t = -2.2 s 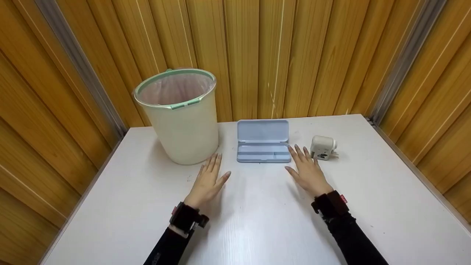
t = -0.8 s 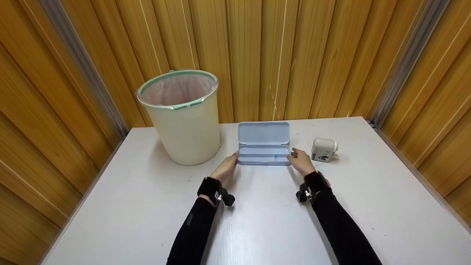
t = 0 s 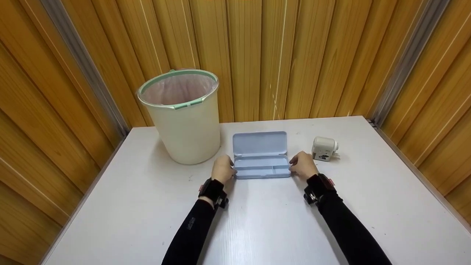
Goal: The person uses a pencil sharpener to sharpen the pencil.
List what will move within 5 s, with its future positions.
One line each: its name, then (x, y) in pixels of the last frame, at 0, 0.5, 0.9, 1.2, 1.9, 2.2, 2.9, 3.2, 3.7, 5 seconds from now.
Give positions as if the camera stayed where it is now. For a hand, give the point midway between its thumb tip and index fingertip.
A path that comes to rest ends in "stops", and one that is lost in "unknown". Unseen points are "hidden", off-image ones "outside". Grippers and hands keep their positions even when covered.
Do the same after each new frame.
light blue pencil case: (261, 156) (256, 167) stops
short dark pencil: hidden hidden hidden hidden hidden (257, 178) (254, 165) (252, 164) (248, 165) (246, 166)
left hand: (238, 172) (233, 186) (240, 180) (254, 182) (257, 182) (256, 182) (258, 170) (256, 170) (252, 172) (249, 172)
right hand: (294, 169) (292, 181) (291, 184) (291, 184) (291, 185) (291, 184) (291, 184) (291, 184) (306, 152) (322, 151)

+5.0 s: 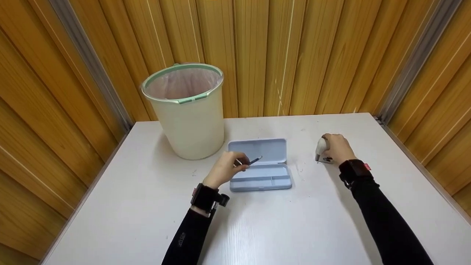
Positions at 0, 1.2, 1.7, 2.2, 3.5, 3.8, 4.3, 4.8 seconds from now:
short dark pencil: (250, 162) (256, 169) (276, 177) (287, 179) (294, 179) stops
white hand-crank pencil sharpener: (326, 150) (318, 178) (312, 183) stops
left hand: (253, 169) (260, 175) (277, 181) (289, 183) (297, 182) (298, 182) (304, 182) (304, 183)
right hand: (327, 148) (318, 175) (313, 182) stops

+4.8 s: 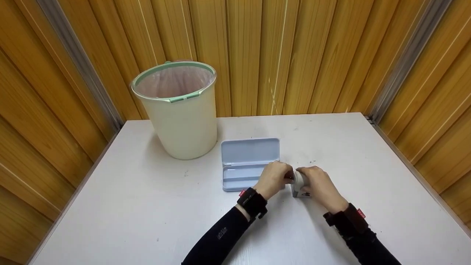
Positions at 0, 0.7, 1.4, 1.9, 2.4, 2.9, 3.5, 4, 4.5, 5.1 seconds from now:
short dark pencil: (290, 178) (290, 179) (278, 177) stops
white hand-crank pencil sharpener: (302, 184) (303, 183) (311, 183) stops
left hand: (297, 183) (301, 181) (317, 185) stops
right hand: (304, 183) (309, 180) (322, 191) (326, 194) (327, 196) (331, 199) (332, 181) (326, 168) (322, 172) (323, 187)

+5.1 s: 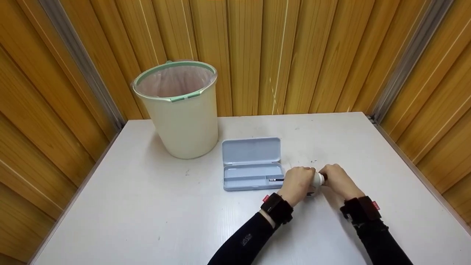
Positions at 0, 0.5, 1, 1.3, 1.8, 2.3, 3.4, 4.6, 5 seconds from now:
right hand: (324, 187) (326, 195) (329, 200) (332, 199) (333, 192) (333, 183) (326, 168) (319, 176) (321, 184)

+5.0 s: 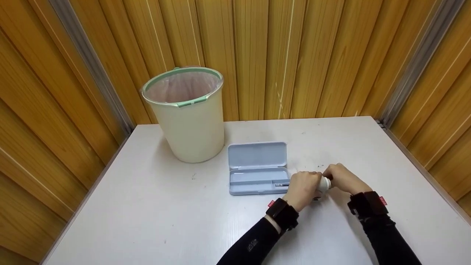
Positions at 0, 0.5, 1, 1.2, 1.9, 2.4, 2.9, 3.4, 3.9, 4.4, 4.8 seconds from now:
right hand: (328, 189) (330, 195) (338, 205) (339, 204) (340, 198) (341, 190) (336, 175) (330, 171) (326, 181) (330, 192) (329, 198)

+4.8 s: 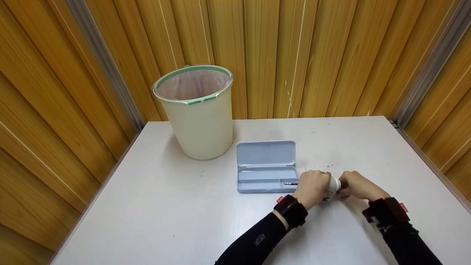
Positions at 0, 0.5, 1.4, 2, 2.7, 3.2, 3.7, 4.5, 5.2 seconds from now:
right hand: (338, 199) (345, 205) (349, 192) (344, 174) (340, 172) (337, 178) (339, 194) (345, 205) (351, 199)

